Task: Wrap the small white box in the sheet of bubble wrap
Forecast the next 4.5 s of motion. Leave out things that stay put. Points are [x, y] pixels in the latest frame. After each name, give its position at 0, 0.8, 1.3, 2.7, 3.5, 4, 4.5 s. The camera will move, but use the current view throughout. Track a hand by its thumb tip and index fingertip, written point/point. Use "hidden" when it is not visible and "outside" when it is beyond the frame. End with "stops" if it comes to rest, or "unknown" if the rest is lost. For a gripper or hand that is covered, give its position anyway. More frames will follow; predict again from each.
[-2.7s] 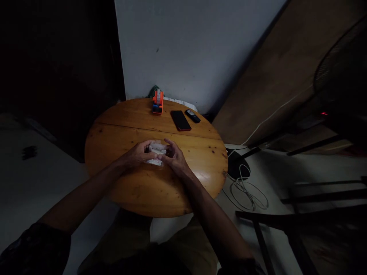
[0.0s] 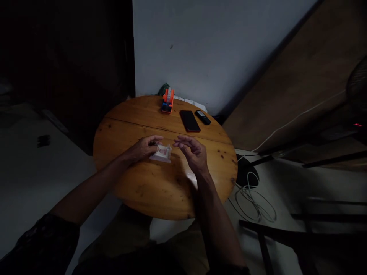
left hand: [160, 151]/[164, 139] [156, 144]/[157, 135] [154, 141]/[155, 136] [160, 148]/[160, 147] stops
right hand: [178, 144]/[177, 138] [186, 140]/[186, 137] [167, 159]/[167, 142] [165, 146]/[161, 137] [162, 166]/[156, 157] [157, 210]/[141, 196] unknown

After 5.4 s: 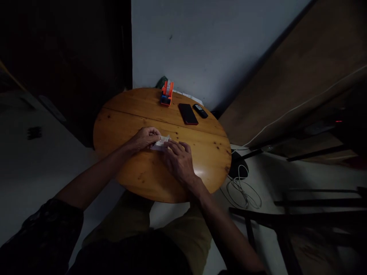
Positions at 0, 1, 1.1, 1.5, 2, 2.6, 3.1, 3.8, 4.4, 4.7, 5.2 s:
right hand: [165, 153]/[159, 149] [163, 147]/[163, 139] [164, 147]/[162, 142] [166, 145]/[163, 141] [164, 145]/[163, 140] [171, 131]/[168, 133] [167, 139]/[162, 143] [164, 144]/[161, 146] [166, 155]/[161, 149] [174, 165]/[168, 161] [166, 151]/[166, 140]

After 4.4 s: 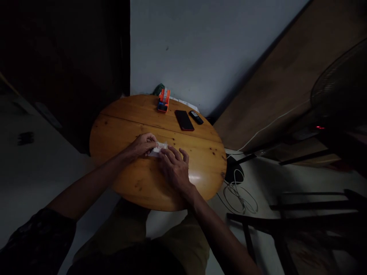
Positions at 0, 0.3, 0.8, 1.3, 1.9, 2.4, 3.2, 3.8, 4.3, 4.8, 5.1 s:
small white box: [157, 150] [159, 151] [159, 150] [158, 150] [160, 151] [157, 160] [156, 158] [157, 155] [159, 151] stops
sheet of bubble wrap: [158, 150] [158, 151] [158, 150] [158, 150] [162, 145] [161, 147] [163, 145] [161, 148] [160, 142] [162, 143] [156, 144]
left hand: [157, 145]/[156, 143] [158, 145]/[156, 143] [156, 143]/[154, 141] [158, 146]/[156, 142] [158, 141]/[156, 138] [158, 142]/[157, 132] [155, 136]/[154, 135] [149, 141]/[149, 135] [140, 129]/[138, 124] [150, 150]/[158, 139] [146, 174]/[155, 173]
right hand: [163, 161]/[158, 155] [170, 172]/[165, 167] [163, 157]/[162, 146] [165, 145]/[162, 148] [174, 121]/[171, 123] [176, 111]/[172, 115] [178, 136]/[178, 143] unknown

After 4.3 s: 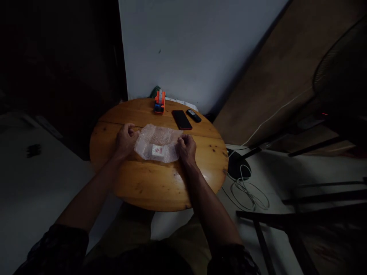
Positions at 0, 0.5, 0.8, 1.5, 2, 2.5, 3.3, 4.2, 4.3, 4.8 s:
small white box: [158, 152] [158, 152] [158, 152] [158, 152] [158, 152] [157, 152] [194, 149] stops
sheet of bubble wrap: [159, 144] [161, 144] [155, 146] [156, 156] [156, 151] [154, 149] [155, 154] stops
left hand: [137, 133]/[135, 127] [148, 152]/[156, 140] [146, 175]/[155, 175] [157, 158]/[160, 141] [158, 164]/[156, 138] [158, 163]/[155, 137] [160, 169]/[158, 141] [159, 169]/[157, 143] [159, 169]/[157, 143] [163, 178]/[161, 158]
right hand: [180, 138]/[179, 137] [178, 140]/[178, 135] [178, 140]/[178, 135] [178, 141]/[178, 135] [179, 141]/[179, 134] [162, 159]/[161, 145] [195, 153]/[200, 146] [163, 161]/[165, 147] stops

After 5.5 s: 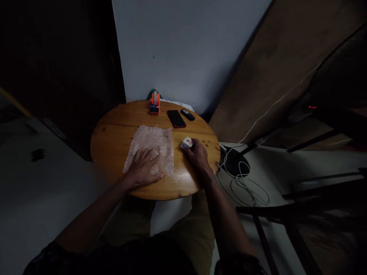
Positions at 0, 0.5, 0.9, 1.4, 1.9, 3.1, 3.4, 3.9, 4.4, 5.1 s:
small white box: [187, 144] [160, 144] [159, 146] [154, 149] hidden [157, 146] stops
sheet of bubble wrap: [151, 150] [151, 150] [151, 150] [151, 150] [151, 150] [155, 142] [156, 142] [156, 142] [155, 140] [151, 140]
left hand: [161, 175]/[160, 156] [160, 175]/[161, 157] [147, 163]/[147, 150] [147, 164]/[147, 146] [144, 168]/[146, 153] [149, 143]/[148, 138] [154, 146]/[151, 144] [154, 145]/[152, 147] [154, 145]/[153, 146] [141, 143]/[142, 139]
right hand: [186, 148]/[190, 139] [157, 150]/[159, 139] [159, 152]/[159, 140] [155, 157]/[156, 140] unknown

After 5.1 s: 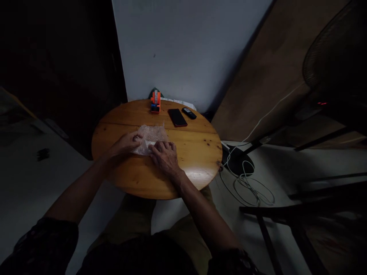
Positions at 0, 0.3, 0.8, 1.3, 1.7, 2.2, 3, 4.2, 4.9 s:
sheet of bubble wrap: [151, 139] [149, 139] [151, 137] [156, 137] [157, 140] [158, 142] [162, 143] [155, 139] [155, 139]
left hand: [140, 143]/[142, 139] [137, 145]/[132, 141] [147, 145]/[147, 142] [155, 145]/[156, 145] [155, 148]/[154, 149] stops
right hand: [151, 154]/[148, 147] [150, 153]/[147, 146] [150, 153]/[148, 144] [160, 151]/[152, 141] [167, 146]/[170, 134] [163, 142]/[170, 135] [169, 140]/[170, 139] [161, 141]/[163, 134] [163, 141]/[161, 127]

